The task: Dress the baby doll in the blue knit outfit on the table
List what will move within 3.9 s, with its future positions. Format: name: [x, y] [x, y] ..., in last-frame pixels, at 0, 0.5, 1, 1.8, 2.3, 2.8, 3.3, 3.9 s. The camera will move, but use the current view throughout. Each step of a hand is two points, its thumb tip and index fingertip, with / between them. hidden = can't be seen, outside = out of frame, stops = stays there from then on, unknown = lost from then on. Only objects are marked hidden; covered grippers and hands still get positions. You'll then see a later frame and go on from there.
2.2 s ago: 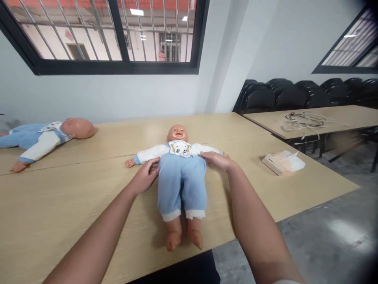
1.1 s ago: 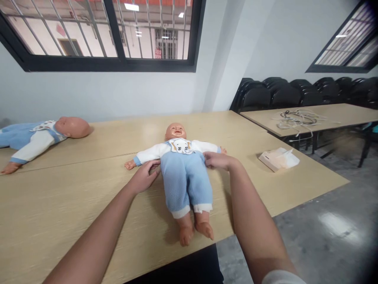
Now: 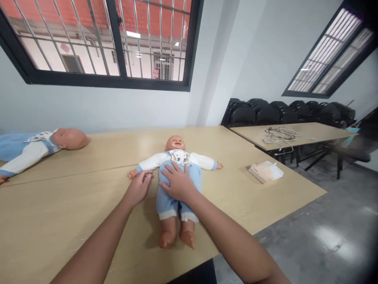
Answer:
baby doll: [178, 171] [198, 148] [203, 140] [213, 130] stops
baby doll: [27, 145] [27, 145] [27, 145] [27, 145] [27, 145] [27, 145] outside [31, 149]
blue knit overalls: [13, 146] [13, 146] [13, 146] [13, 146] [13, 146] [13, 146] outside outside
left hand: [151, 174]/[154, 173] [144, 170]/[146, 173] [151, 176]/[150, 181] [154, 176]/[153, 184] [132, 164]/[134, 162] [48, 158]/[36, 151] [49, 140]/[44, 143] [100, 152]/[100, 147]
right hand: [160, 183]/[160, 172] [187, 138]/[187, 140] [187, 147]/[189, 143] [204, 133]/[205, 132] [200, 146]/[203, 144] [194, 158]/[193, 155] [193, 158]/[192, 158] [190, 161]/[187, 161]

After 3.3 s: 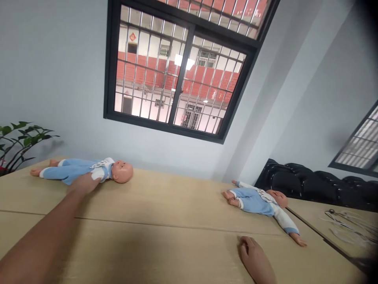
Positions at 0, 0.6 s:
baby doll: [84, 170] [131, 228]
blue knit overalls: [72, 170] [106, 213]
left hand: [101, 173]/[95, 174] [149, 210]/[147, 199]

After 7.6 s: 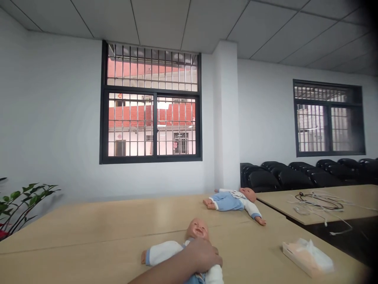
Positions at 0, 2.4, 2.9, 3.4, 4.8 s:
blue knit overalls: [195, 279] [178, 274] [176, 272] [173, 271] [169, 276]
left hand: [214, 266]/[217, 267] [190, 253]/[189, 251] [185, 240]/[186, 235] [174, 236]/[174, 233] outside/[140, 275]
right hand: [193, 236]/[186, 234] [198, 245]/[190, 245] unknown

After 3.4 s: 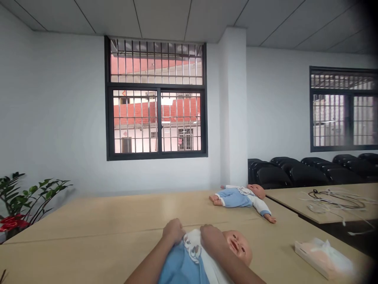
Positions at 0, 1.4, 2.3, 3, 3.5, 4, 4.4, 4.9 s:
baby doll: [200, 264] [207, 264] [225, 259] [226, 258] [217, 251] [193, 250] [184, 252] [182, 253]
blue knit overalls: [180, 267] [176, 271] [134, 274] [136, 275] [130, 280] [113, 274] [93, 270] [144, 230]
left hand: [181, 232]/[180, 229] outside/[148, 269] [115, 256]/[118, 254] [121, 260]/[126, 259] [119, 258]/[123, 257] [92, 254]/[97, 259] [75, 255]/[79, 257] [129, 219]/[130, 218]
right hand: [207, 236]/[204, 236] [224, 227]/[220, 229] [230, 242]/[231, 235] [223, 252]/[229, 240] [218, 256]/[211, 239] [187, 244]/[184, 239] [159, 260]/[156, 251] [164, 237]/[163, 223]

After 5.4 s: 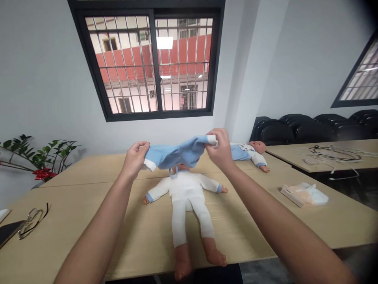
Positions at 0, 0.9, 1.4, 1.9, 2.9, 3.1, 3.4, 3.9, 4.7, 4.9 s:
blue knit overalls: [177, 154] [188, 209] [190, 208] [184, 212] [196, 207] [194, 209] [194, 203] [194, 205] [198, 253] [197, 256]
left hand: [152, 146]/[151, 147] [181, 187]/[180, 183] [185, 194]/[183, 190] [179, 182]/[180, 181] [185, 206]/[187, 199] [180, 191]/[185, 193] [174, 182]/[184, 184] [182, 208]/[183, 205] outside/[190, 281] outside
right hand: [207, 144]/[207, 139] [187, 181]/[186, 182] [194, 176]/[194, 177] [183, 200]/[181, 192] [192, 187]/[188, 181] [190, 192]/[185, 185] [189, 195]/[184, 187] [190, 197]/[183, 189] [172, 219]/[171, 222] [173, 208]/[170, 202]

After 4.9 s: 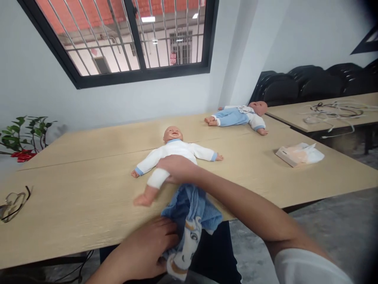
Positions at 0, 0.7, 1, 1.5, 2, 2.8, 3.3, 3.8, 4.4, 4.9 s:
baby doll: [178, 162] [185, 160] [185, 160] [183, 160] [183, 161] [185, 161] stops
blue knit overalls: [189, 221] [172, 209] [170, 214] [169, 206] [164, 209] [187, 175] [191, 174] [193, 172] [195, 175] [188, 173]
left hand: [173, 256]/[176, 249] [137, 202]/[128, 200] [135, 198]/[135, 198] [148, 193]/[138, 186] [140, 194]/[133, 187] [164, 228]/[163, 227] [180, 150]/[183, 146] [180, 143]/[184, 146] [188, 144]/[191, 145] [192, 156]/[195, 153]
right hand: [164, 179]/[160, 174] [174, 181]/[171, 178] [167, 179]/[165, 177] [158, 176]/[157, 174] [176, 192]/[174, 189] [193, 148]/[189, 148] [200, 146]/[195, 145] unknown

